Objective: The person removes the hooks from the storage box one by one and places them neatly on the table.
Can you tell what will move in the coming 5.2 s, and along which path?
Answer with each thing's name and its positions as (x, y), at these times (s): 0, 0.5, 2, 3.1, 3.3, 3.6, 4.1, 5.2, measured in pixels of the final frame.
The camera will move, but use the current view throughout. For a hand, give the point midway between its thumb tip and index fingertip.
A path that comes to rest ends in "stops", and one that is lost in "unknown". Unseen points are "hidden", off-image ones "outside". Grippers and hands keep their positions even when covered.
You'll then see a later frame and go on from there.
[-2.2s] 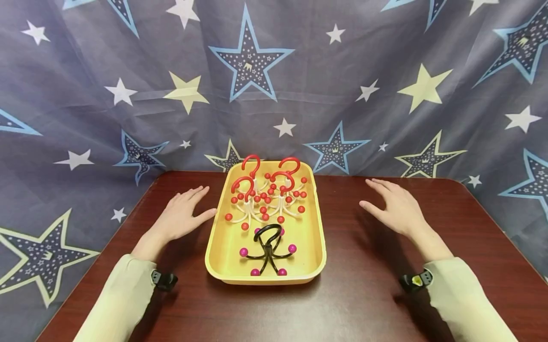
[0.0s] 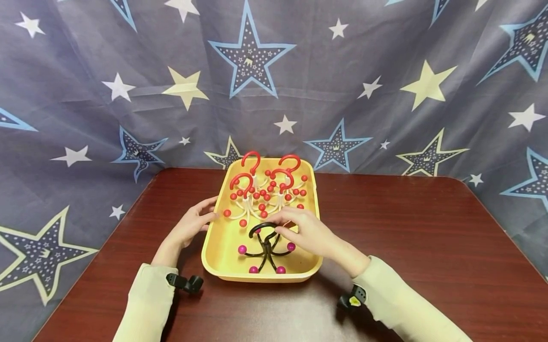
black hook with pink balls: (267, 247) (275, 233) (335, 183) stops
right hand: (265, 224) (278, 210) (344, 157) (347, 164) (347, 165) (344, 160) (313, 160) (277, 176)

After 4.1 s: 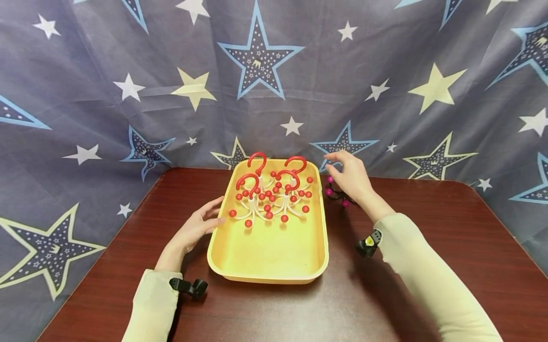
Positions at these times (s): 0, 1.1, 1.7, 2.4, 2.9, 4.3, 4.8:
red and white hook: (287, 197) (286, 197) (286, 195) (306, 190) (336, 190) (390, 183) (386, 186)
right hand: (320, 161) (283, 177) (285, 172) (308, 161) (338, 159) (398, 157) (392, 161)

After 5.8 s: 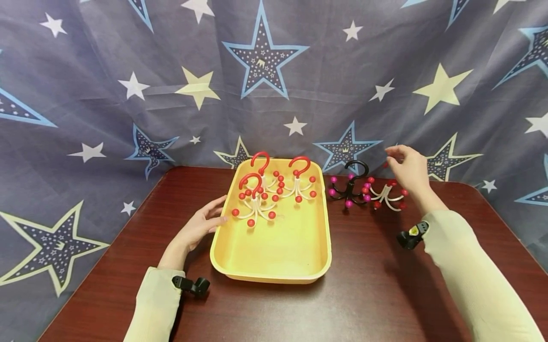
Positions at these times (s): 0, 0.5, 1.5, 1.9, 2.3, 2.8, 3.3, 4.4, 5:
red and white hook: (297, 181) (297, 181) (296, 182) (296, 183) (296, 178) (306, 176) (325, 180) (360, 203) (355, 208)
right hand: (380, 155) (342, 149) (297, 161) (296, 162) (298, 156) (311, 151) (333, 154) (366, 180) (360, 188)

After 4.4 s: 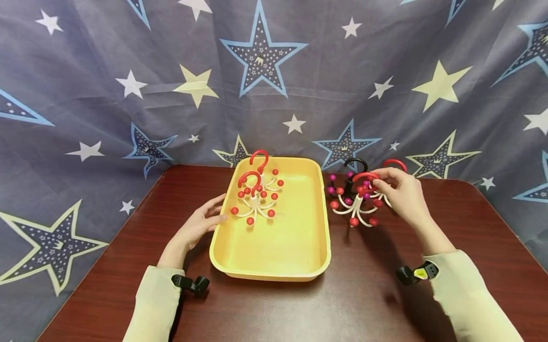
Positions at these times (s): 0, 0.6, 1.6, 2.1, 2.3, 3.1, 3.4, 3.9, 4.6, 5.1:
red and white hook: (255, 199) (255, 199) (255, 199) (255, 199) (255, 199) (254, 199) (255, 199) (262, 194) (300, 187) (334, 181)
right hand: (365, 178) (359, 186) (316, 169) (279, 167) (265, 169) (248, 176) (250, 176) (259, 168) (303, 156) (343, 147)

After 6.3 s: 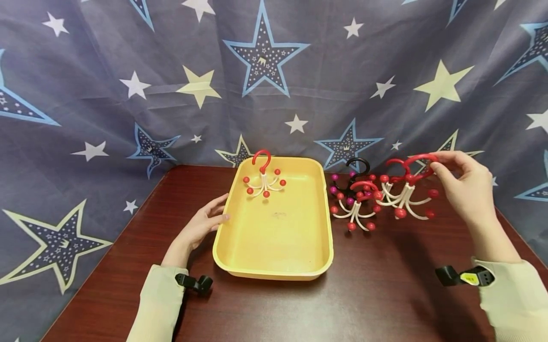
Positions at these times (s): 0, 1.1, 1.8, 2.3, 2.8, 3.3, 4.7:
red and white hook: (408, 189) (412, 208) stops
right hand: (425, 160) (426, 186) (406, 177) (350, 158) (307, 153) (274, 153) (262, 156)

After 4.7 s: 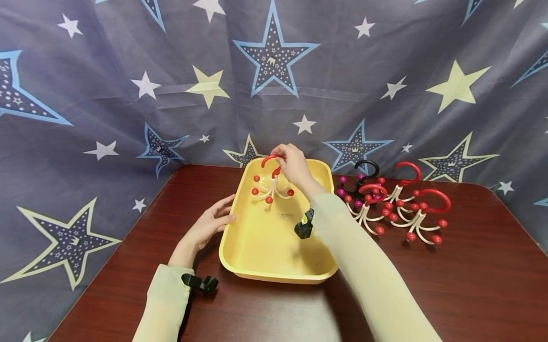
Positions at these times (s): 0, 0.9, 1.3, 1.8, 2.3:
red and white hook: (274, 181) (295, 185) (315, 195) (349, 208) (375, 224)
right hand: (269, 156) (293, 155) (318, 161) (357, 175) (382, 196)

